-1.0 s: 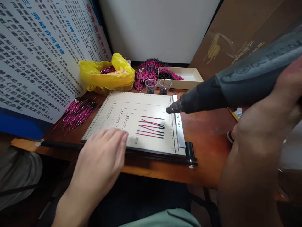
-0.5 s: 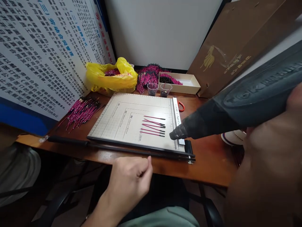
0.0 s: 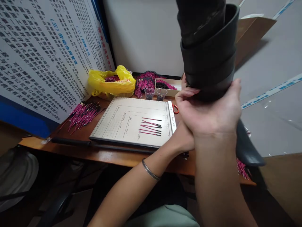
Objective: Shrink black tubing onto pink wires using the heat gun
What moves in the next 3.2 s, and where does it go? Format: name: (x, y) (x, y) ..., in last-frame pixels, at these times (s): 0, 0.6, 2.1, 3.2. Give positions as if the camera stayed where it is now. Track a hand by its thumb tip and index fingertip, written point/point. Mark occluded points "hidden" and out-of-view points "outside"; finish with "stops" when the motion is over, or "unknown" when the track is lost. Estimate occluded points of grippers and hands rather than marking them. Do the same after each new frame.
black heat gun: (210, 73) (215, 89) (199, 107) (199, 107)
right hand: (240, 76)/(211, 79) (208, 101)/(206, 92) (165, 133)/(168, 120) (160, 134)/(165, 122)

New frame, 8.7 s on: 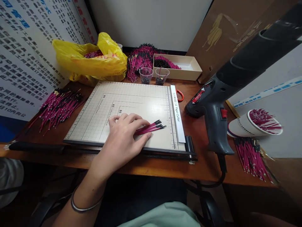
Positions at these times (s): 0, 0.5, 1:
left hand: (150, 131)/(149, 128) (146, 128)/(148, 129) (146, 126)/(149, 130)

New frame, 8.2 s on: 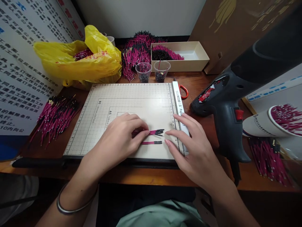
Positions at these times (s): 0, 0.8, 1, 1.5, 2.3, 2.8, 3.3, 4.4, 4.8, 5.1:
bunch of pink wires with black tubing: (149, 136) (152, 140) (151, 138) (152, 139) (127, 109) hidden hidden hidden hidden hidden
left hand: (147, 131)/(147, 135) (142, 137)/(139, 143) (147, 140)/(143, 143) (136, 141)/(142, 149) (119, 114)/(119, 120) (73, 39)/(74, 44) (82, 45)/(74, 60) (66, 116)/(63, 116) (61, 112)/(62, 114) unknown

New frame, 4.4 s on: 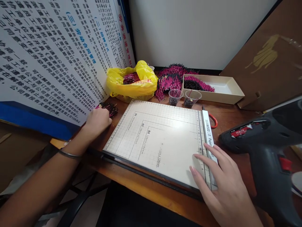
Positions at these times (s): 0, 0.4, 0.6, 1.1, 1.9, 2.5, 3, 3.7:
small bunch of pink wires with black tubing: hidden hidden hidden (162, 133) (175, 158) (168, 159) stops
right hand: (193, 168)/(195, 157) (193, 168)/(194, 156) (194, 168)/(194, 157) (193, 167)/(195, 155) (192, 167)/(189, 158) stops

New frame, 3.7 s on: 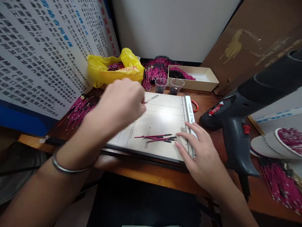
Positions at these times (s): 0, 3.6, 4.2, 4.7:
small bunch of pink wires with black tubing: (156, 138) (159, 137) (159, 139) (164, 139)
single pink wire with black tubing: (150, 100) (161, 130) stops
left hand: (138, 104)/(136, 106) (144, 136)/(148, 139) (147, 134)/(151, 133) (169, 156)/(167, 136)
right hand: (178, 143)/(176, 136) (193, 138)/(188, 127) (173, 147)/(173, 147) (177, 146)/(179, 138)

